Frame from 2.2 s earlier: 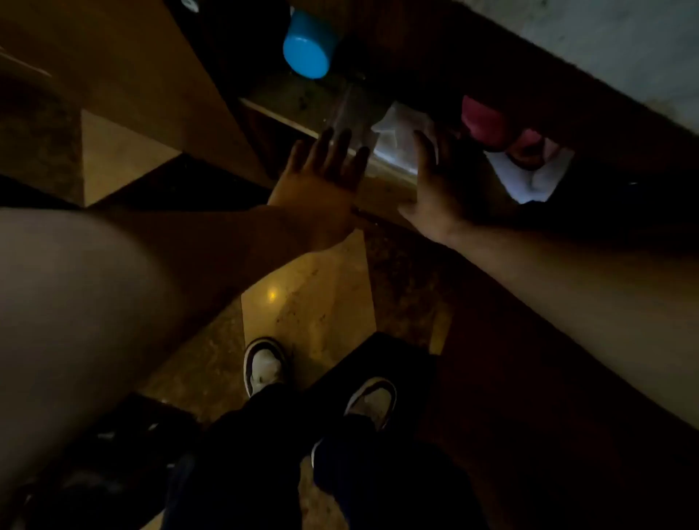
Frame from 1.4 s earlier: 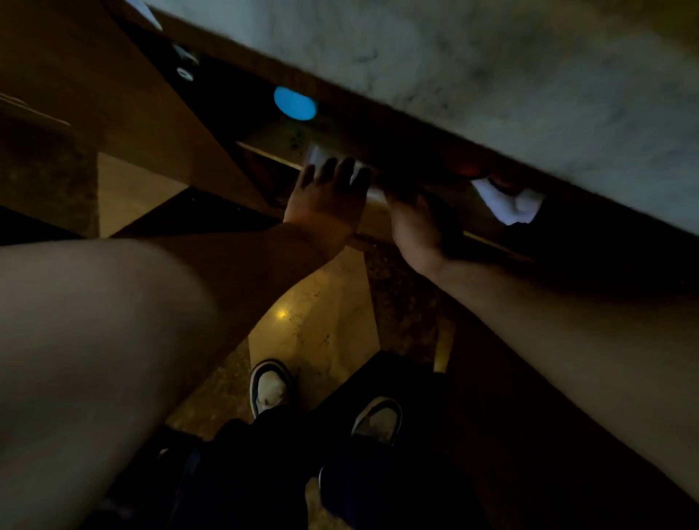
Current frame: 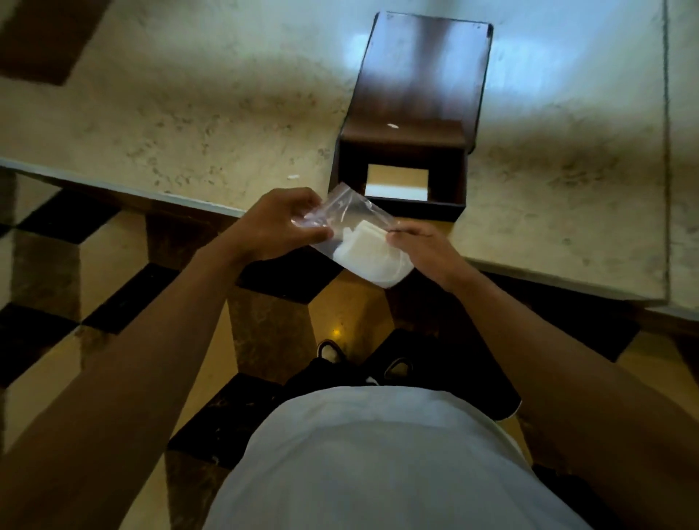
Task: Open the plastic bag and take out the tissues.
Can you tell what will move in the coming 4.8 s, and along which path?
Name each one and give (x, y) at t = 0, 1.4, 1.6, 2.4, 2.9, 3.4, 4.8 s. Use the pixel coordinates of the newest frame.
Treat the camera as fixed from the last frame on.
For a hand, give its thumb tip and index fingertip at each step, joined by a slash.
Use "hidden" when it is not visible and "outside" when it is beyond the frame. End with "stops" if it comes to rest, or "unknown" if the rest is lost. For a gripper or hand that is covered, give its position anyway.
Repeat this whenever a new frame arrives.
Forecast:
clear plastic zip bag: (355, 236) (258, 138) (269, 126) (277, 135) (284, 139) (284, 142) (293, 151)
stack of white tissues: (371, 254) (251, 143) (262, 133) (277, 142) (285, 142) (285, 147) (288, 153)
left hand: (330, 229)/(328, 214) (264, 103)/(269, 108) (258, 89)/(259, 75) (281, 114)/(283, 135) (280, 126)/(286, 142) (288, 121)/(289, 144) (291, 140)/(288, 151)
right hand: (389, 233)/(379, 239) (277, 110)/(276, 120) (286, 98)/(285, 104) (281, 120)/(281, 120) (282, 129)/(283, 126) (287, 134)/(287, 129) (296, 139)/(297, 152)

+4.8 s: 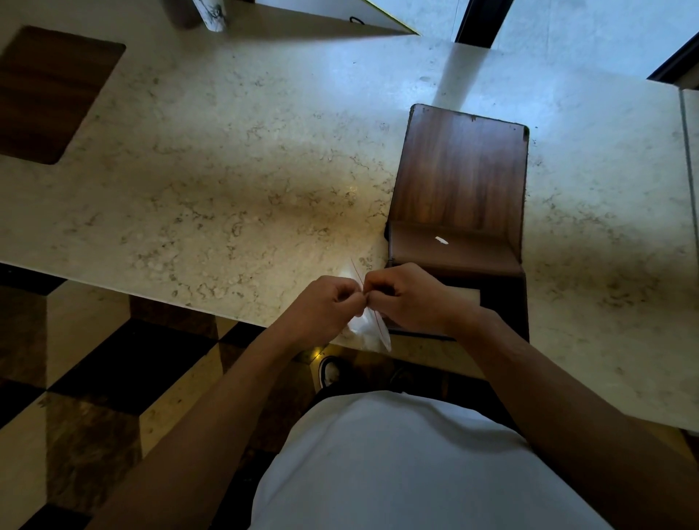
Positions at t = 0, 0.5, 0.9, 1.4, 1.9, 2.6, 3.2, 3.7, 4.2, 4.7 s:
clear plastic zip bag: (368, 317) (367, 305) (362, 280) (369, 278) (370, 272) (370, 280) (374, 280) (378, 298) (372, 294) (323, 267)
stack of white tissues: (364, 321) (365, 308) (361, 279) (370, 279) (371, 273) (363, 281) (356, 279) (366, 297) (366, 290) (393, 270)
left hand: (360, 295)/(361, 316) (359, 282)/(355, 303) (328, 282)/(309, 302) (354, 271)/(353, 296) (378, 285)/(375, 310) (346, 283)/(372, 318) (332, 283)/(338, 278) (343, 308)/(357, 291) (323, 272)/(343, 277) (275, 257)/(297, 270)
right hand: (365, 293)/(365, 307) (368, 279)/(371, 298) (400, 260)/(414, 273) (382, 257)/(385, 253) (371, 285)/(381, 281) (365, 284)/(389, 298) (401, 286)/(394, 288) (386, 293)/(386, 298) (386, 293)/(386, 287) (414, 270)/(421, 264)

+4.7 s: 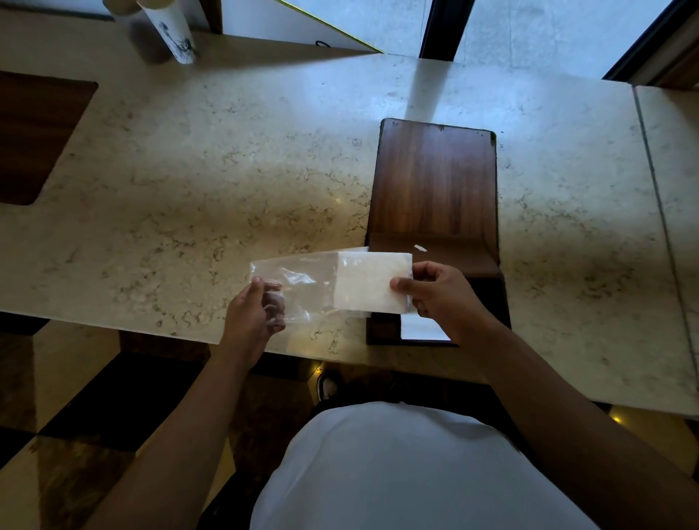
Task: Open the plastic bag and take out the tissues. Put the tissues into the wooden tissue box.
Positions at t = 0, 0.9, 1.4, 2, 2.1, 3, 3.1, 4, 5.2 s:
clear plastic zip bag: (306, 284) (287, 292) (278, 297) stops
stack of white tissues: (372, 282) (380, 281) (388, 282) (429, 300) (430, 304) (431, 314) stops
left hand: (256, 279)/(279, 290) (261, 308)/(242, 316) (359, 266)/(365, 274) (405, 295)/(403, 291) (406, 296)/(408, 294) (412, 305)/(406, 315) (409, 305)/(404, 317) (411, 295)/(396, 286) (354, 283)/(351, 273)
right hand: (392, 281)/(399, 274) (400, 278)/(404, 272) (413, 282)/(414, 276) (458, 297)/(453, 298) (459, 301)/(455, 304) (462, 306)/(468, 299) (462, 307)/(466, 300) (459, 300)/(467, 287) (417, 264)/(421, 251)

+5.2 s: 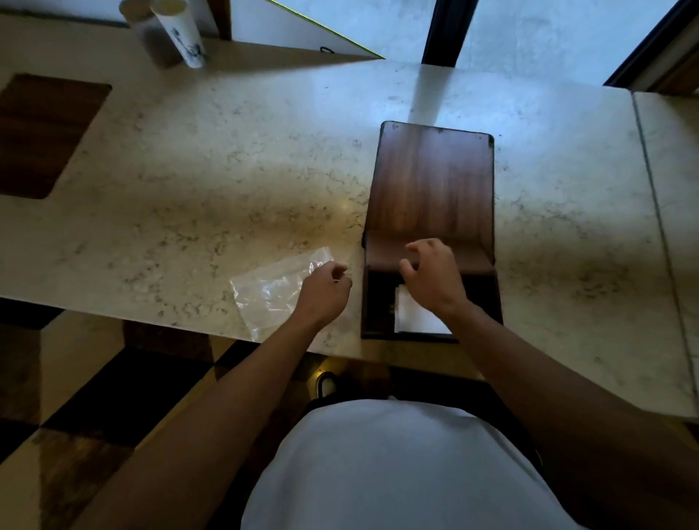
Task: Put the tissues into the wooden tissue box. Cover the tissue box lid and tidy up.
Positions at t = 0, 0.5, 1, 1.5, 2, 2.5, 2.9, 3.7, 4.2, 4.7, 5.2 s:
stack of white tissues: (415, 313) (415, 313) (415, 313) (415, 313) hidden hidden hidden (442, 267) (426, 300) (426, 298) (432, 298)
wooden tissue box with hinged lid: (430, 297) (429, 296) (434, 291) (436, 304) (435, 303) (432, 304) (429, 304) (443, 282) (426, 300) stops
left hand: (348, 276)/(346, 267) (376, 259)/(373, 253) (367, 262)/(369, 239) (352, 273)/(364, 275) (359, 298)/(372, 290) (362, 297)/(365, 292) (375, 288)/(377, 288) (372, 257)/(371, 252) (356, 302)/(358, 276) (356, 302)/(360, 275) (354, 296)/(352, 271)
right hand: (410, 258)/(415, 246) (474, 264)/(488, 262) (513, 243)/(499, 247) (516, 280)/(511, 285) (508, 304)/(502, 302) (507, 303)/(501, 316) (493, 282)/(486, 288) (513, 263)/(505, 272) (489, 315)/(494, 300) (492, 312)/(496, 296) (485, 301)/(501, 278)

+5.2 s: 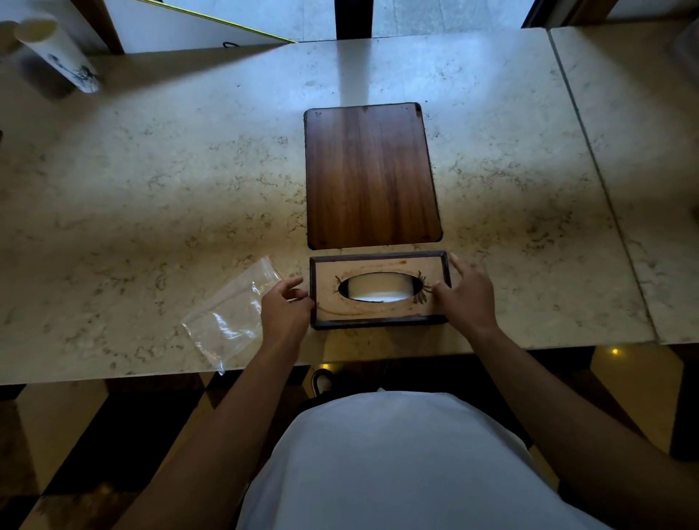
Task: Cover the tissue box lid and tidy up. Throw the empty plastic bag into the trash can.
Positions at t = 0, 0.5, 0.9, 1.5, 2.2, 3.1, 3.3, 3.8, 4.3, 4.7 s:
clear plastic zip bag: (229, 315) (229, 315) (229, 315) (236, 307) (225, 317) (251, 338) (258, 348) (296, 342) (385, 337) (514, 370)
left hand: (306, 303)/(299, 278) (231, 316)/(228, 304) (214, 313)/(215, 295) (221, 301)/(215, 286) (221, 297)/(234, 306) (238, 313)/(251, 311) (242, 296)/(257, 297) (273, 284)/(283, 286) (354, 320)/(362, 323) (448, 343)/(460, 337)
right hand: (436, 279)/(448, 251) (307, 281)/(302, 259) (255, 333)/(260, 340) (256, 322)/(255, 331) (279, 302)/(273, 310) (298, 297)/(291, 309) (298, 303)/(292, 320) (335, 301)/(330, 316) (431, 307)/(420, 312) (535, 364)/(530, 347)

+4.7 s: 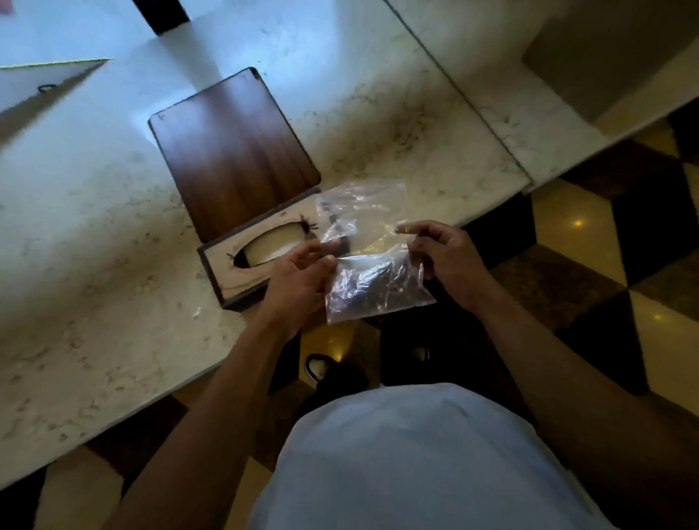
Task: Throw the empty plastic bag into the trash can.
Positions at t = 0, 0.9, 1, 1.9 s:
clear plastic zip bag: (369, 251) (541, 303) (533, 305) (479, 317)
left hand: (332, 262)/(338, 251) (522, 287)/(536, 259) (514, 287)/(519, 264) (474, 304)/(471, 303)
right hand: (407, 243)/(396, 231) (558, 320)/(574, 313) (542, 324)/(554, 326) (490, 323)/(491, 327)

